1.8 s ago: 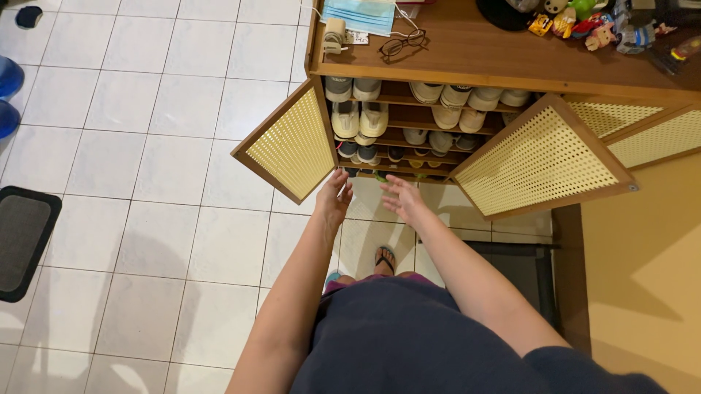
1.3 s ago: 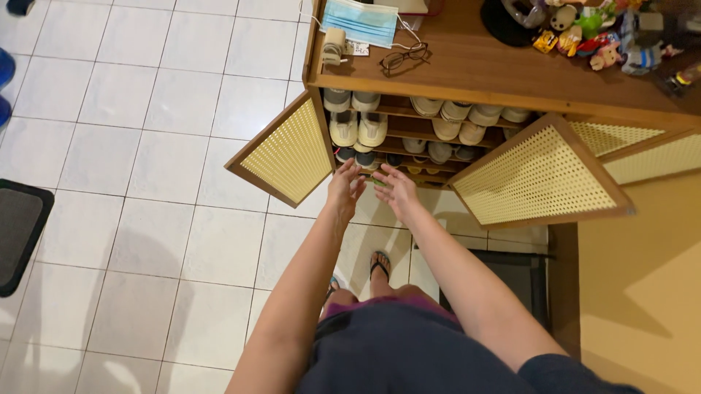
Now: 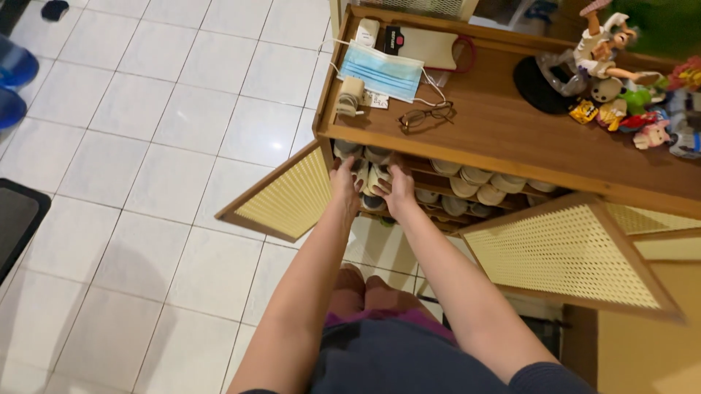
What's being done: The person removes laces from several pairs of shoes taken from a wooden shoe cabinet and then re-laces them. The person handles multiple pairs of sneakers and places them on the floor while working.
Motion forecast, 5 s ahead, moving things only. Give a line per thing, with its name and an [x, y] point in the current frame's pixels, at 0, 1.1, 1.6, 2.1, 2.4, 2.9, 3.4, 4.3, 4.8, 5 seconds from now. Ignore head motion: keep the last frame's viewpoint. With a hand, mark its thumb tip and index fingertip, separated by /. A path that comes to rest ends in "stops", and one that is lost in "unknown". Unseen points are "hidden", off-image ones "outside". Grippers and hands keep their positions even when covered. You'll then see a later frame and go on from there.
gray sneaker with white stripes (left shoe): [347, 149] [354, 201] [300, 276] [219, 308] [198, 268] [217, 201] [250, 192] [254, 211] [238, 220] [238, 220]
gray sneaker with white stripes (right shoe): [378, 154] [393, 207] [337, 281] [256, 309] [226, 269] [238, 199] [268, 188] [266, 205] [253, 221] [253, 221]
left hand: [350, 158]/[340, 158] [356, 243]/[334, 234] [306, 317]/[294, 297] [221, 340]/[216, 328] [200, 301]/[190, 294] [216, 232]/[212, 225] [248, 217]/[244, 212] [264, 232]/[262, 228] [253, 241]/[255, 232] [257, 254]/[260, 244]
right hand: [393, 164]/[390, 162] [393, 240]/[385, 238] [345, 311]/[338, 308] [266, 330]/[260, 333] [236, 293]/[238, 294] [242, 228]/[245, 227] [271, 213]/[271, 212] [266, 228]/[275, 220] [266, 240]/[271, 228] [273, 254]/[276, 240]

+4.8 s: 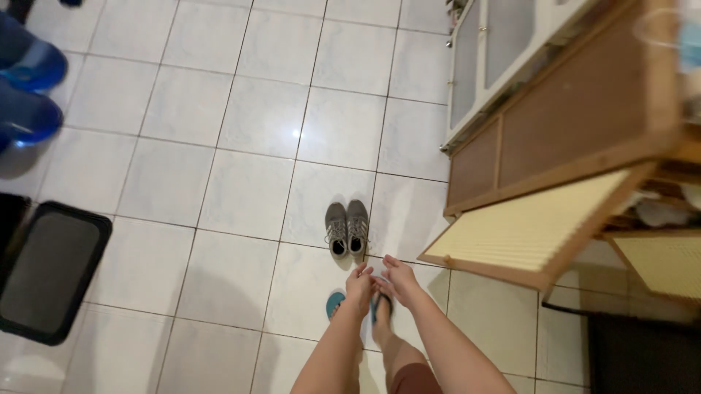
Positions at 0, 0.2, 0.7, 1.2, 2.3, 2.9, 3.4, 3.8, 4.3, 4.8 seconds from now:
white sneaker (left shoe): [661, 246] [661, 246] [661, 246] [661, 246] [578, 262] outside [381, 323] [368, 253] [368, 241] [363, 256]
white sneaker (right shoe): outside outside outside outside [651, 276] outside [411, 319] [392, 252] [390, 238] [389, 265]
left hand: [370, 278]/[366, 263] [394, 303]/[388, 285] [550, 383]/[545, 358] [588, 295]/[575, 283] [540, 296]/[494, 278] outside [384, 342]/[359, 340] [372, 273]/[359, 262] [378, 262]/[362, 254] [440, 308]/[434, 295]
right hand: [389, 276]/[387, 257] [414, 302]/[408, 279] [560, 365]/[546, 336] [598, 296]/[584, 275] [593, 307]/[587, 292] outside [417, 337]/[412, 330] [397, 269]/[395, 264] [388, 263]/[384, 252] [439, 306]/[431, 305]

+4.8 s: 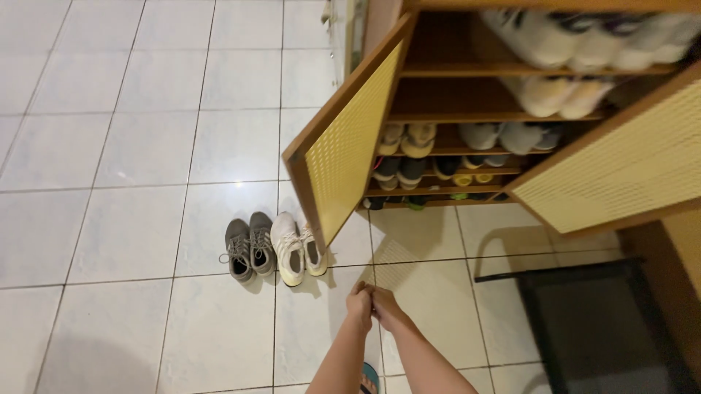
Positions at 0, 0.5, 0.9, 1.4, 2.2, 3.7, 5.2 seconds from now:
peach knit sneaker (left shoe): [541, 95] [541, 95] [541, 95] [541, 95] [541, 95] [541, 95] [561, 68]
peach knit sneaker (right shoe): [586, 96] [586, 96] [586, 96] [586, 96] [586, 96] hidden [625, 63]
pale gray thick-soled sneaker (left shoe): [641, 42] [641, 42] [641, 42] [641, 42] [641, 42] [649, 13] [621, 19]
pale gray thick-soled sneaker (right shoe): [679, 38] [679, 38] [679, 38] [679, 38] [679, 38] [665, 21] [673, 17]
left hand: [370, 288]/[366, 279] [432, 320]/[423, 303] [466, 282]/[452, 265] [500, 191]/[488, 177] [606, 78]/[603, 65] [676, 32]/[660, 26] [582, 79]/[583, 48]
right hand: [368, 286]/[361, 287] [439, 320]/[427, 308] [480, 281]/[465, 269] [495, 189]/[488, 178] [607, 80]/[605, 68] [637, 38]/[684, 24] [600, 67]/[629, 57]

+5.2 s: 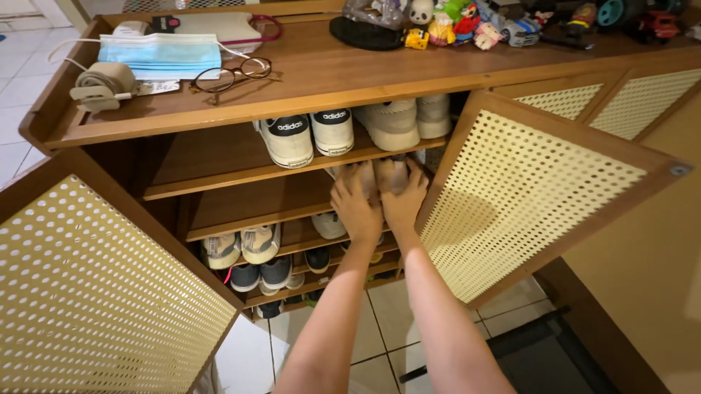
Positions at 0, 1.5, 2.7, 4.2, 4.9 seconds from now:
peach knit sneaker (left shoe): [357, 180] [346, 220] outside [252, 390] [252, 390]
peach knit sneaker (right shoe): [394, 175] [387, 214] [286, 386] [271, 393] [271, 393]
gray sneaker with patterned laces (left shoe): [328, 225] [328, 225] [328, 225] [322, 240] [300, 271]
gray sneaker with patterned laces (right shoe): [363, 237] [363, 237] [363, 237] [360, 236] [350, 260]
left hand: [373, 191]/[358, 165] [373, 268]/[366, 262] outside [350, 247]/[331, 221] [328, 317]/[324, 298]
right hand: [387, 175]/[410, 160] [379, 257]/[389, 262] outside [359, 250]/[374, 217] [339, 308]/[352, 292]

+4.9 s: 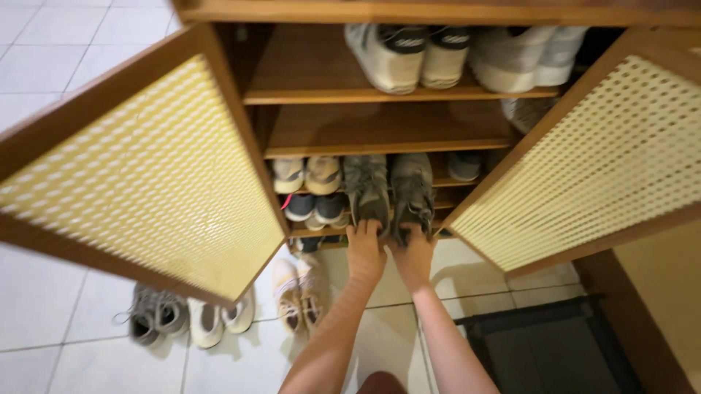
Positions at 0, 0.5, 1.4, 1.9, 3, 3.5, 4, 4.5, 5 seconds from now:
gray sneaker with patterned laces (left shoe): [367, 194] [328, 281] [233, 384] [253, 370] [241, 370] stops
gray sneaker with patterned laces (right shoe): [412, 195] [363, 301] [275, 372] [285, 360] hidden hidden hidden [278, 356] [278, 356]
beige sneaker with dark stripes (left shoe): [288, 175] [288, 175] [288, 175] [288, 175] [288, 175] [278, 191] [275, 192] [283, 231] [316, 344]
beige sneaker with dark stripes (right shoe): [323, 174] [323, 174] [323, 174] [323, 174] [323, 174] [318, 190] [320, 205] [340, 219] [353, 340]
left hand: [379, 245]/[379, 227] [323, 343]/[323, 328] outside outside [273, 249]/[277, 228] [287, 200]/[284, 182] [293, 205]/[288, 184] [306, 277]/[301, 257] [323, 392]/[321, 368]
right hand: [389, 240]/[403, 227] [347, 333]/[357, 319] outside outside [299, 238]/[310, 218] [303, 192]/[329, 173] [302, 233]/[314, 225] [333, 260]/[348, 251] [344, 375]/[360, 368]

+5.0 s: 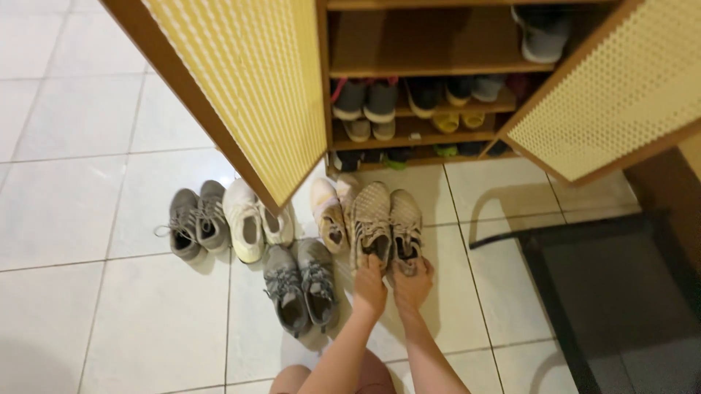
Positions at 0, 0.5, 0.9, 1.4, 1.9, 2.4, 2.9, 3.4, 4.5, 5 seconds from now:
beige sneaker with dark stripes (left shoe): [371, 225] [376, 255] [366, 281] stops
beige sneaker with dark stripes (right shoe): [405, 229] [404, 254] [396, 272] [390, 268] [390, 262] stops
bright pink and gray sneaker (left shoe): [348, 98] [348, 98] [348, 98] [348, 98] [348, 98] [349, 91] [356, 112] [400, 201] [427, 258] [427, 258]
bright pink and gray sneaker (right shoe): [380, 101] [380, 101] [380, 101] [380, 101] [380, 101] [382, 92] [393, 102] [432, 186] [460, 263] [460, 263]
left hand: [376, 277]/[373, 255] [380, 302]/[384, 290] [386, 332]/[382, 320] [382, 320]/[372, 310] [370, 189]/[365, 180] [364, 112]/[356, 92] [369, 168]/[368, 149] [414, 250]/[417, 231] [422, 277]/[421, 260] [318, 244]/[315, 231]
right hand: [396, 262]/[411, 257] [397, 284]/[409, 282] [396, 303]/[406, 303] [385, 298]/[389, 291] [366, 168]/[372, 155] [371, 101]/[389, 81] [388, 140]/[402, 124] [429, 220]/[441, 214] [426, 258]/[424, 246] [311, 231]/[311, 229]

